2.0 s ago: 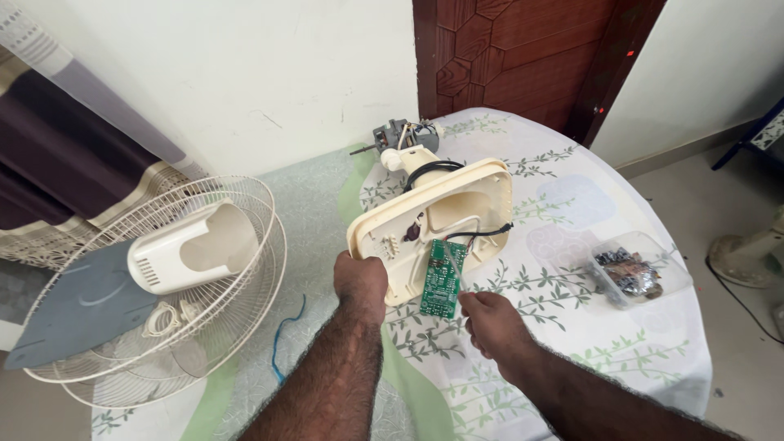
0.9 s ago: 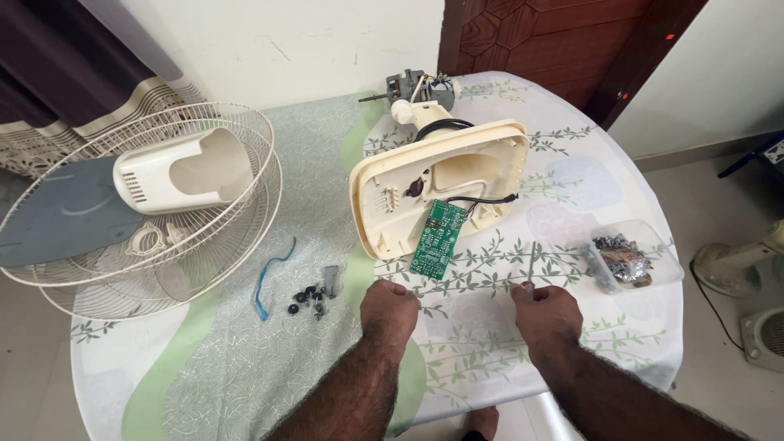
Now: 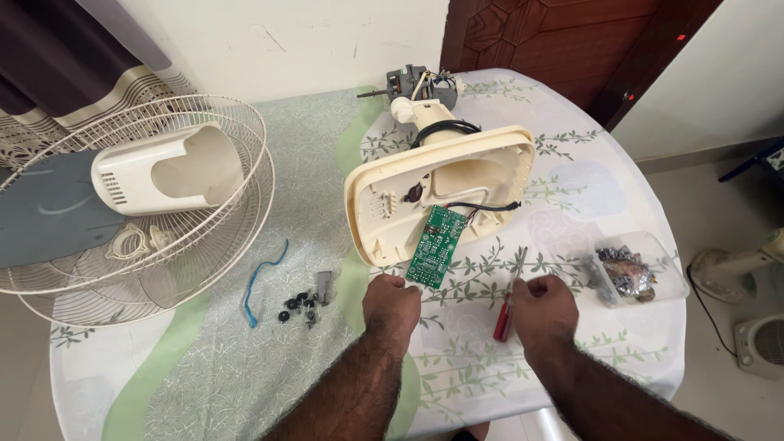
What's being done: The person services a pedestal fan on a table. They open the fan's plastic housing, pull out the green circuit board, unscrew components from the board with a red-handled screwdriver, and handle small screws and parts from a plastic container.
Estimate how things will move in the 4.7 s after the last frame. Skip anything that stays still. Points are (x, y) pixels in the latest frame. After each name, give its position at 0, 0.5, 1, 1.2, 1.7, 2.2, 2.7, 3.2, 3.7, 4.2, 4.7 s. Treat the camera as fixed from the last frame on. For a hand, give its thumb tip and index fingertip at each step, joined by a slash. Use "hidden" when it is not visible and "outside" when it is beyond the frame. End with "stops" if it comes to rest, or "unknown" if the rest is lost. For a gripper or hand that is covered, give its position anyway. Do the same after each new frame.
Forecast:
green circuit board: (436, 247) (437, 246) (439, 252) (434, 243) (431, 224) (441, 219) (428, 210) stops
left hand: (414, 293)/(401, 285) (423, 280)/(419, 283) (423, 290)/(410, 282) (407, 272)/(400, 269) (393, 221)/(385, 230) (400, 215)/(393, 214) (407, 201)/(396, 207) stops
right hand: (516, 281)/(525, 291) (447, 241)/(466, 210) (446, 247)/(467, 225) (449, 233)/(468, 221) (467, 203)/(467, 215) (480, 210)/(483, 212) (452, 191)/(450, 173) (446, 188)/(449, 162) (446, 203)/(453, 169) (442, 197)/(447, 165) (447, 204)/(442, 195)

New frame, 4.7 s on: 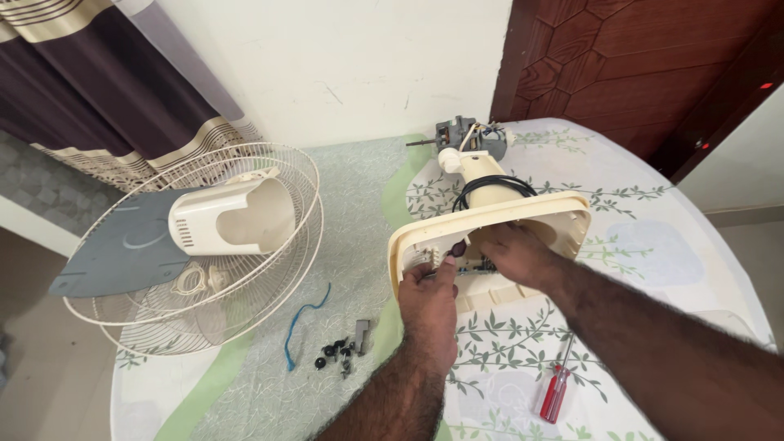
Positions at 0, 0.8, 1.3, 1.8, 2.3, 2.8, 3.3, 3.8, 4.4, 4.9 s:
green circuit board: (469, 268) (467, 262) (466, 265) (463, 264) (463, 265) (462, 263) (468, 257) (466, 253) stops
left hand: (450, 261)/(439, 267) (446, 251)/(440, 260) (443, 252)/(435, 262) (439, 252)/(435, 261) (438, 253)/(433, 262) (437, 248)/(430, 258) (434, 243)/(434, 250) (420, 244)/(430, 254) stops
right hand: (492, 259)/(488, 248) (491, 237)/(481, 232) (482, 245)/(471, 232) (482, 241)/(474, 236) (468, 228)/(472, 230) (473, 226)/(469, 222) (500, 262)/(518, 239) (484, 267)/(501, 244) (478, 268)/(502, 235) (478, 265)/(500, 233)

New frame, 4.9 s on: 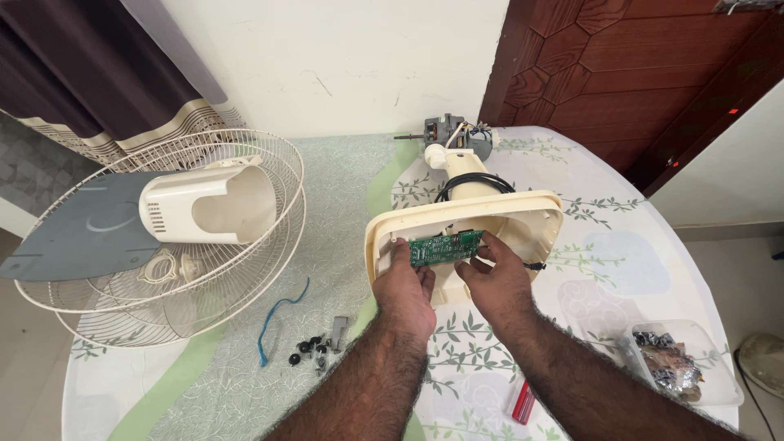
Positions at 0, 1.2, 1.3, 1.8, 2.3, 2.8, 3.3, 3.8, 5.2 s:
red-handled screwdriver: (526, 398) (526, 398) (526, 398) (526, 398) (526, 398) (526, 398) (526, 398) (526, 398) (527, 376)
left hand: (397, 242)/(411, 254) (395, 236)/(409, 252) (396, 235)/(412, 247) (388, 235)/(403, 250) (389, 236)/(403, 253) (393, 246)/(405, 274) (418, 313)/(414, 308) (395, 369)/(388, 357) (406, 361)/(404, 362)
right hand: (459, 266)/(482, 235) (459, 273)/(486, 234) (459, 273)/(486, 234) (450, 280)/(474, 233) (452, 281)/(479, 237) (461, 286)/(486, 247) (458, 327)/(471, 307) (450, 375)/(463, 366) (522, 367)/(530, 368)

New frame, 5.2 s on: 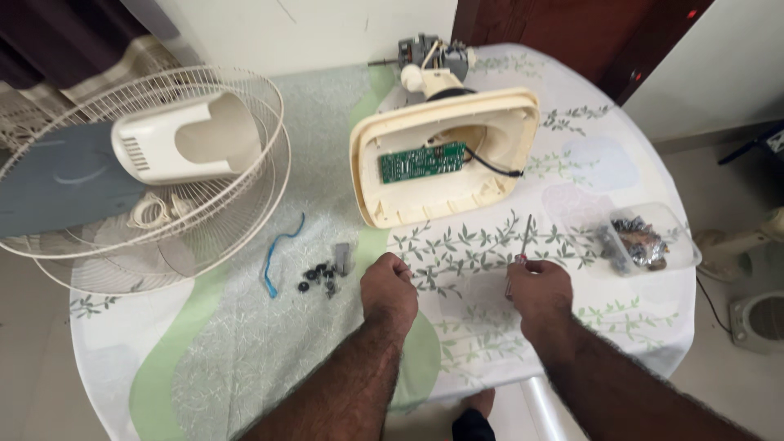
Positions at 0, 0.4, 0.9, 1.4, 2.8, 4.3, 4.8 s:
red-handled screwdriver: (521, 258) (486, 239) (480, 224) (480, 223) (473, 208) (450, 189) (452, 189)
left hand: (406, 274)/(405, 275) (424, 212)/(428, 212) (431, 176)/(429, 172) (412, 173)/(417, 169) (425, 167)/(435, 175) (423, 165)/(432, 168) (438, 181)/(458, 186)
right hand: (512, 263)/(519, 265) (485, 247)/(482, 247) (495, 234)/(481, 237) (486, 229)/(478, 237) (470, 223)/(458, 234) (451, 202)/(444, 220) (460, 196)/(435, 206)

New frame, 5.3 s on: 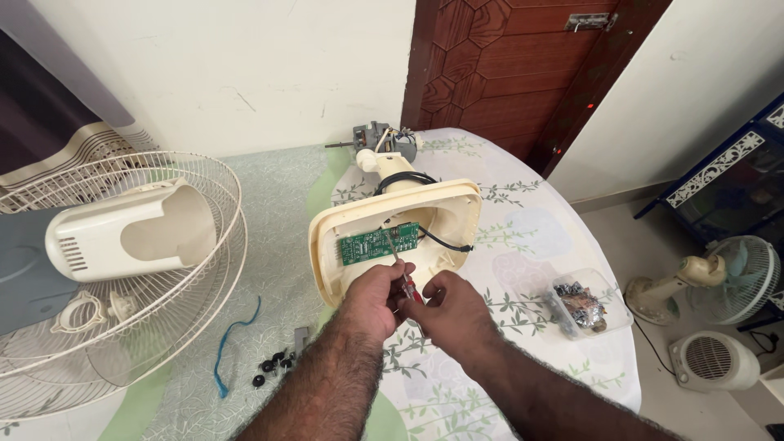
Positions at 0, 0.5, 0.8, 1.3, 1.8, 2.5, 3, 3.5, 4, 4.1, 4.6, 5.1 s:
left hand: (398, 262)/(409, 267) (395, 258)/(414, 271) (401, 273)/(423, 275) (405, 280)/(409, 280) (398, 275)/(412, 281) (405, 271)/(407, 271) (394, 265)/(407, 274) (404, 264)/(407, 270) (403, 264)/(405, 277) (395, 266)/(406, 276) (404, 268)/(408, 274) (409, 263)/(409, 276)
right hand: (404, 307)/(426, 303) (416, 289)/(424, 284) (425, 283)/(412, 288) (409, 292)/(417, 299) (428, 291)/(416, 295) (409, 295)/(423, 301) (421, 286)/(407, 293) (412, 282)/(414, 296) (420, 292)/(418, 295) (425, 291)/(415, 295) (417, 286)/(413, 301) (423, 292)/(412, 300)

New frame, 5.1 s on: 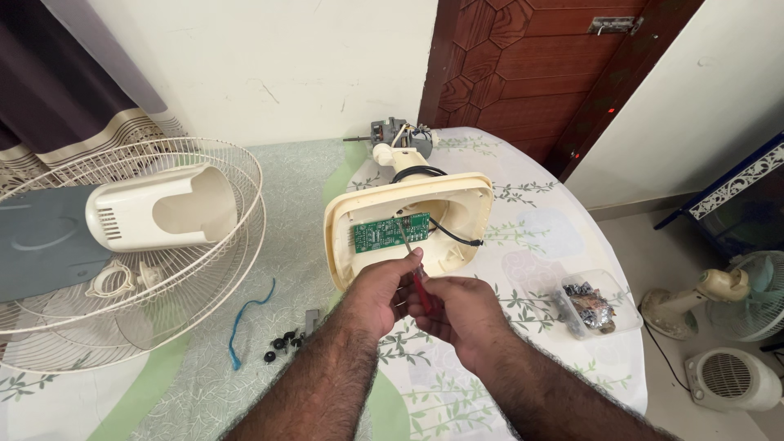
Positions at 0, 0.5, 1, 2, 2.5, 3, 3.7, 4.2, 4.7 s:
red-handled screwdriver: (416, 272) (414, 271) (415, 268) (418, 276) (415, 271) (414, 264) (409, 256) stops
left hand: (418, 253)/(418, 265) (414, 255)/(414, 264) (409, 249)/(415, 262) (416, 262)/(419, 269) (356, 252)/(347, 256) (354, 218)/(349, 195) (346, 217)/(344, 200) stops
right hand: (431, 281)/(419, 288) (436, 270)/(421, 282) (422, 287)/(425, 290) (432, 280)/(418, 286) (414, 275)/(413, 286) (417, 273)/(408, 278) (405, 256)/(413, 270) (409, 260)/(403, 276) (410, 258)/(401, 271)

